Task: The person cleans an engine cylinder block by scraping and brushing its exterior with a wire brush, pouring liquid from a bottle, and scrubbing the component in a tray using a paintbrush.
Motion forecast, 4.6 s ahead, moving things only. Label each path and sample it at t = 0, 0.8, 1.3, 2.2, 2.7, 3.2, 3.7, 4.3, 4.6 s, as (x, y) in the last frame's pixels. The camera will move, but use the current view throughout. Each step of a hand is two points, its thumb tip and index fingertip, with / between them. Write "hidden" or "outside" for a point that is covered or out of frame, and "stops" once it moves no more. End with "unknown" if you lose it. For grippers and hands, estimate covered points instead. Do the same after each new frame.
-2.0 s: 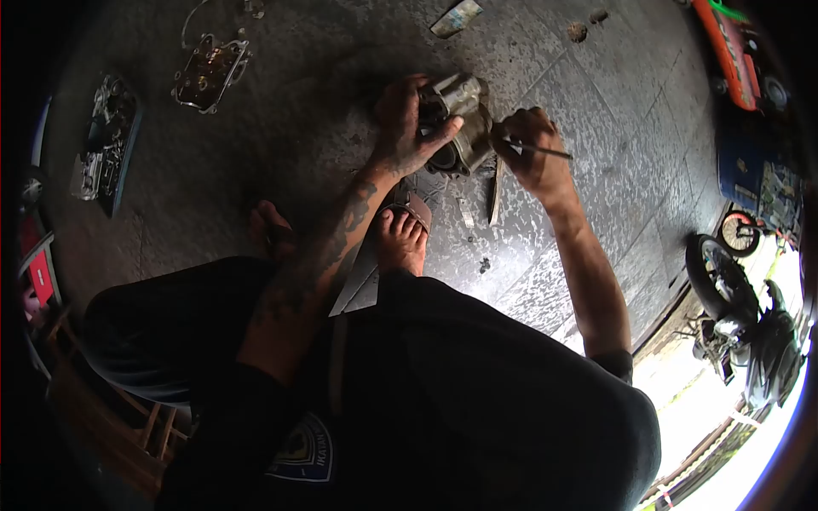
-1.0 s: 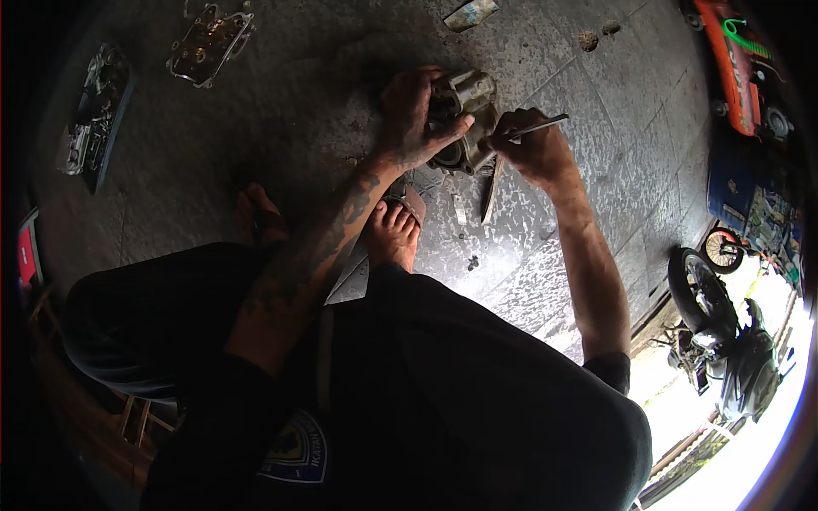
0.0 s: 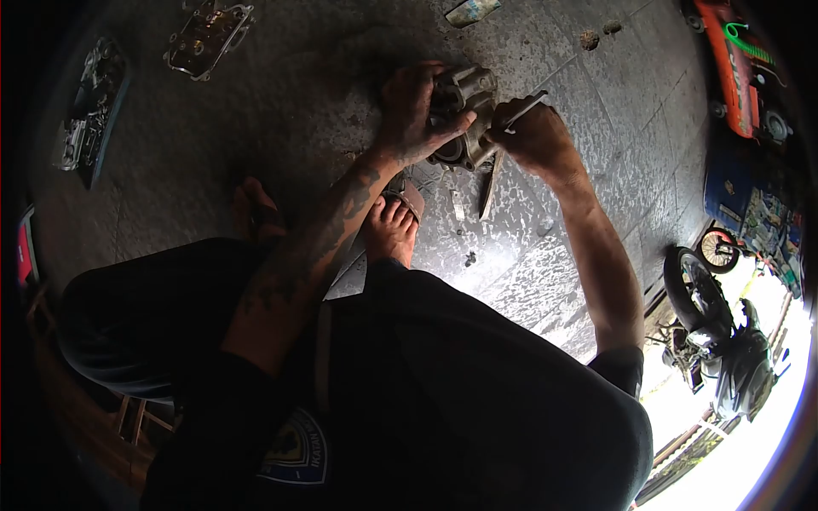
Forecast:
thin metal scraper blade: (523, 111) (533, 116) (536, 118) (529, 108) (527, 109) (524, 115) (549, 131) (545, 135) (532, 128)
right hand: (488, 128)/(499, 127) (502, 120)/(512, 125) (492, 130)/(503, 131) (487, 131)/(494, 135) (487, 131)/(496, 136) (495, 122)/(501, 127) (498, 107)/(506, 111) (494, 122)/(500, 110) (492, 116)/(501, 108)

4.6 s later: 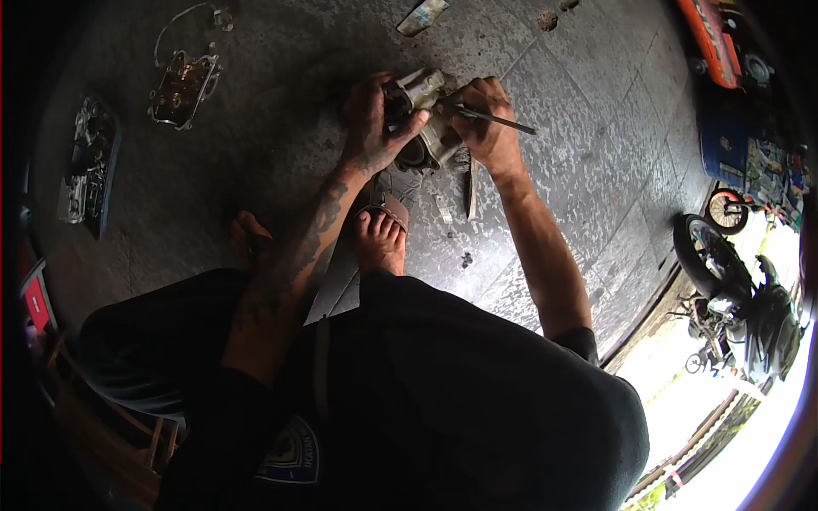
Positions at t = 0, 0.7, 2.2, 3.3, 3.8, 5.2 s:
thin metal scraper blade: (495, 119) (500, 110) (520, 169) stops
wooden-handled wire brush: (470, 187) (470, 187) (475, 166) (465, 126) (465, 119) (461, 127)
left hand: (424, 118)/(397, 74) (428, 113)/(395, 74) (417, 113)/(385, 78) (429, 97)/(382, 76) (433, 113)/(391, 86) (428, 100)/(386, 80)
right hand: (448, 114)/(455, 105) (458, 101)/(463, 97) (476, 201)/(491, 189) (467, 187)/(480, 139) (470, 171)/(482, 127) (465, 153)/(462, 168)

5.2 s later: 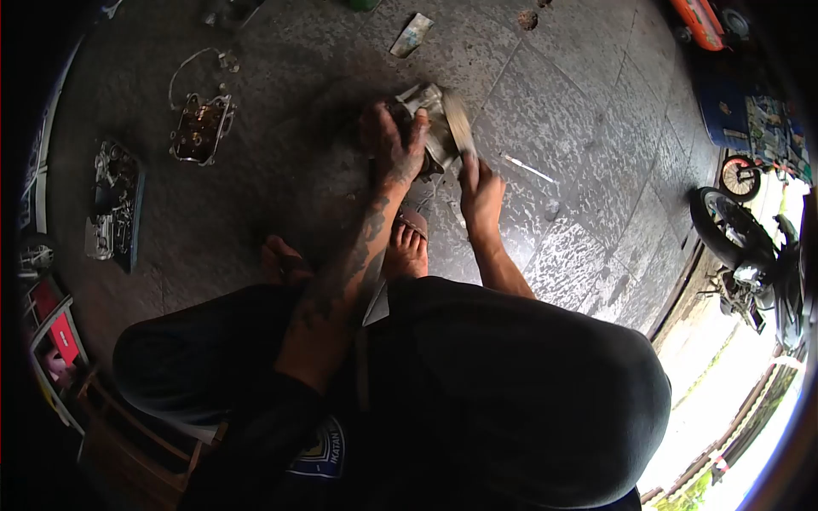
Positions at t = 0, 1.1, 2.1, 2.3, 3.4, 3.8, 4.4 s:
wooden-handled wire brush: (461, 134) (474, 149) (495, 139) (495, 189) (533, 130) (443, 58) (458, 126)
left hand: (425, 113)/(386, 101) (431, 117)/(392, 99) (429, 112)/(394, 98) (428, 112)/(391, 96) (437, 132)/(375, 101) (449, 133)/(374, 102) (423, 130)/(380, 104)
right hand: (468, 158)/(469, 172) (474, 171)/(470, 191) (480, 175)/(466, 202) (492, 210)/(477, 231) (531, 173)/(554, 146) (472, 89)/(450, 51) (468, 176)/(477, 134)

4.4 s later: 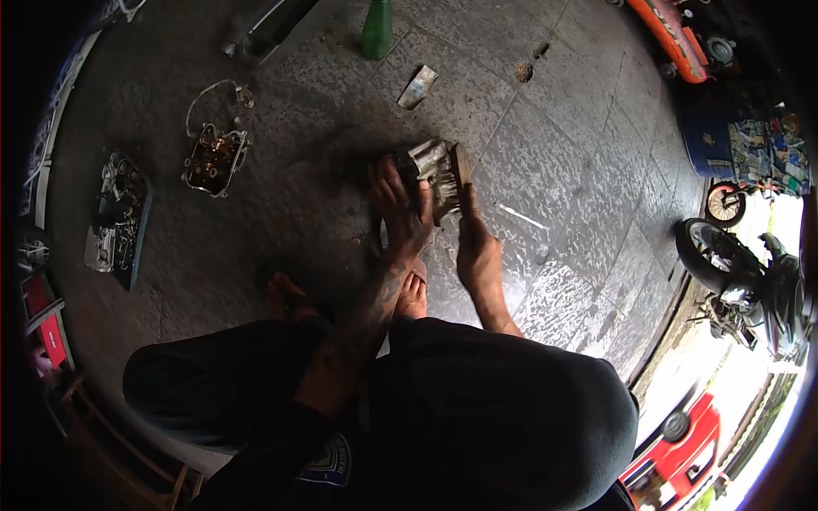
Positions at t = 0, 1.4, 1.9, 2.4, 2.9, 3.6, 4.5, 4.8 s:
wooden-handled wire brush: (461, 181) (514, 152) (449, 167) (448, 198) (454, 197) (451, 194) (459, 199) (471, 198)
left hand: (430, 184)/(391, 158) (384, 151)/(407, 149) (396, 183)/(403, 163) (399, 181)/(405, 162) (401, 184)/(406, 163) (399, 195)/(401, 172) (395, 185)/(399, 163) (397, 188)/(400, 165)
right hand: (469, 227)/(478, 189) (505, 193)/(523, 167) (458, 224)/(462, 179) (456, 239)/(456, 194) (466, 246)/(462, 202) (469, 239)/(458, 193) (480, 227)/(464, 189) (485, 228)/(476, 186)

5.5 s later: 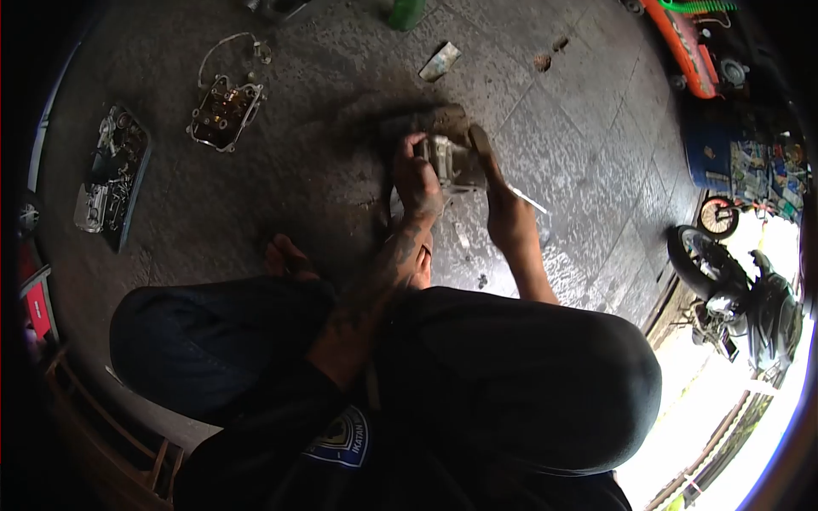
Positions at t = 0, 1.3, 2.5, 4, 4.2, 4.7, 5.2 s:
metal engine cylinder block: (452, 164) (452, 164) (463, 169) (406, 75) (407, 61) (518, 49) (410, 39)
wooden-handled wire brush: (487, 158) (487, 166) (512, 150) (539, 183) (556, 117) (547, 46) (525, 56)
left hand: (422, 158)/(427, 136) (420, 157)/(424, 136) (435, 163)/(435, 143) (365, 52)/(427, 36) (343, 49)/(414, 32) (413, 18)/(409, 7) (298, 80)/(300, 71)
right hand: (496, 193)/(495, 152) (493, 204)/(495, 165) (519, 184)/(517, 158) (547, 215)/(558, 196) (571, 183)/(593, 150) (603, 133)/(616, 90) (563, 180)/(608, 130)

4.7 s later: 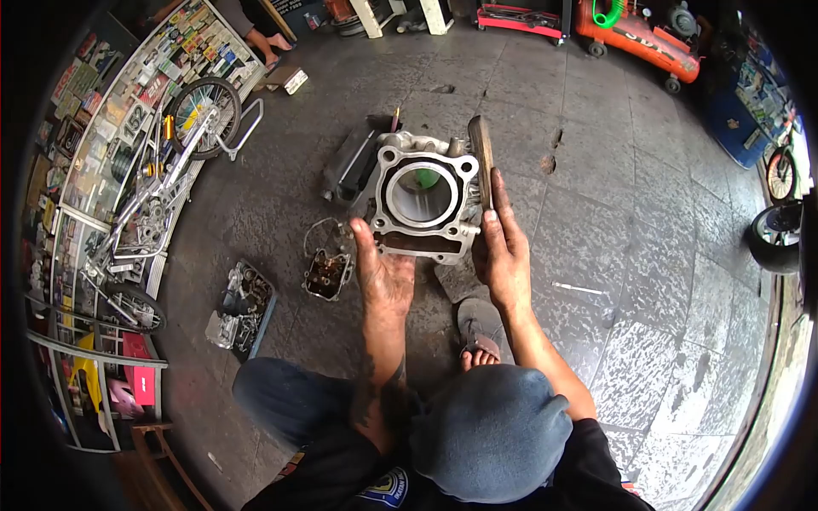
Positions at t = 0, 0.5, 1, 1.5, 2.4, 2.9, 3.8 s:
metal engine cylinder block: (423, 198) (392, 214) (372, 211) (337, 237) (205, 282) (214, 279) (290, 292)
wooden-handled wire brush: (483, 169) (463, 188) (433, 251) (525, 290) (541, 264) stops
small piece of sandpaper: (468, 206) (468, 206) (468, 206) (468, 206) (468, 206) (468, 206) (450, 204)
left hand: (350, 220)/(375, 201) (335, 250)/(352, 244) (326, 254)/(354, 238) (320, 252)/(367, 222) (106, 290)/(170, 164) (234, 321)/(178, 246) (302, 311)/(263, 289)
right hand: (490, 211)/(496, 176) (470, 254)/(476, 210) (449, 301)/(443, 263) (520, 318)/(540, 291) (526, 319)/(541, 291) (534, 297)/(544, 265) (430, 215)/(421, 212)

